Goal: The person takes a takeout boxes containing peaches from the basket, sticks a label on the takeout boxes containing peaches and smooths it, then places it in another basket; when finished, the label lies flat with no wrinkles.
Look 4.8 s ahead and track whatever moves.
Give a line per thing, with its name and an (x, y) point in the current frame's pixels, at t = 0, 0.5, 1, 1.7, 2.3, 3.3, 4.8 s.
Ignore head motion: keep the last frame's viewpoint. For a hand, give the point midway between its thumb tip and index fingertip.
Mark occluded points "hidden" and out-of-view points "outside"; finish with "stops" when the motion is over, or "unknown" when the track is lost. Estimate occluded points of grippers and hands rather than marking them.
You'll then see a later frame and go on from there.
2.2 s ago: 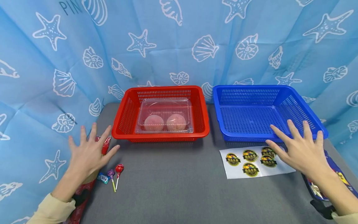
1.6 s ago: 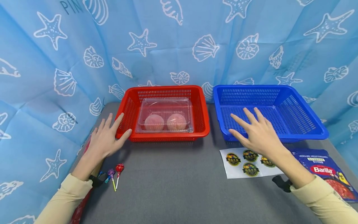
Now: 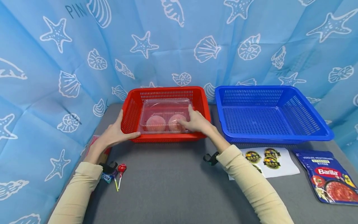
clear plastic takeout box of peaches: (167, 116) (165, 116) (162, 114) (164, 104) (180, 111) (190, 170) (182, 168)
right hand: (187, 113) (181, 117) (186, 108) (193, 100) (217, 109) (229, 165) (215, 165)

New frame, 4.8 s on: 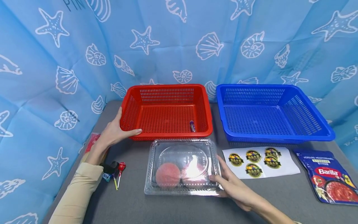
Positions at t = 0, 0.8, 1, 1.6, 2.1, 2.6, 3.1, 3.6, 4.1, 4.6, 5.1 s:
left hand: (136, 117) (134, 119) (134, 124) (155, 155) (165, 164) (168, 162) (168, 162) unknown
right hand: (216, 165) (218, 166) (223, 161) (234, 154) (231, 155) (231, 160) (231, 163) stops

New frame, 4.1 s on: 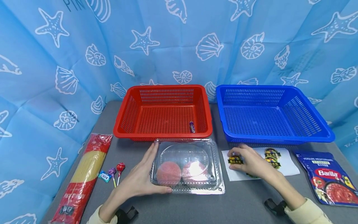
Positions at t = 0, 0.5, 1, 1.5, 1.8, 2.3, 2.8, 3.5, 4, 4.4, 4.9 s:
round black and yellow label: (235, 161) (236, 161) (236, 161) (236, 162) (235, 163) (234, 160) (236, 155) (209, 153) (192, 154) (181, 157) (183, 157)
white sheet of round labels: (260, 163) (263, 169) stops
right hand: (231, 162) (231, 164) (231, 164) (236, 163) (239, 163) (239, 161) (239, 157) (212, 154) (195, 156) (189, 162) (188, 163)

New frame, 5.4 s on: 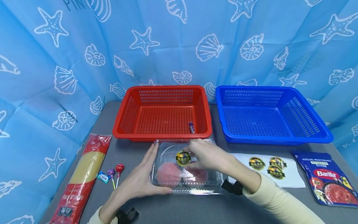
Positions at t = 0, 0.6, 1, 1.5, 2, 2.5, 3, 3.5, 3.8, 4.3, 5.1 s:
right hand: (189, 164) (184, 162) (180, 162) (178, 162) (177, 161) (180, 161) (186, 160) (190, 161) (192, 162) (194, 164) (196, 165)

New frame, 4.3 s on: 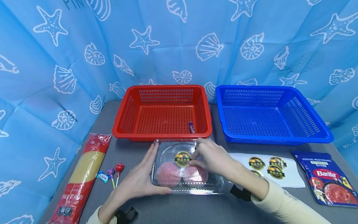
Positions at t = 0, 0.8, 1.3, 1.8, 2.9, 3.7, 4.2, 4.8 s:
right hand: (194, 164) (196, 165) (184, 161) (181, 163) (191, 160) (218, 151) (284, 121) (317, 125)

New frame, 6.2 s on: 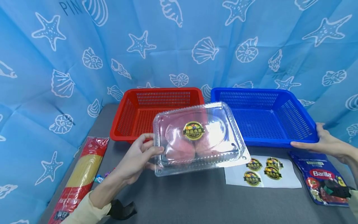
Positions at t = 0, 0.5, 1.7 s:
clear plastic takeout box of peaches: (197, 138) (224, 112) (255, 116)
round black and yellow label: (194, 131) (221, 102) (259, 112)
left hand: (164, 142) (194, 113) (238, 111)

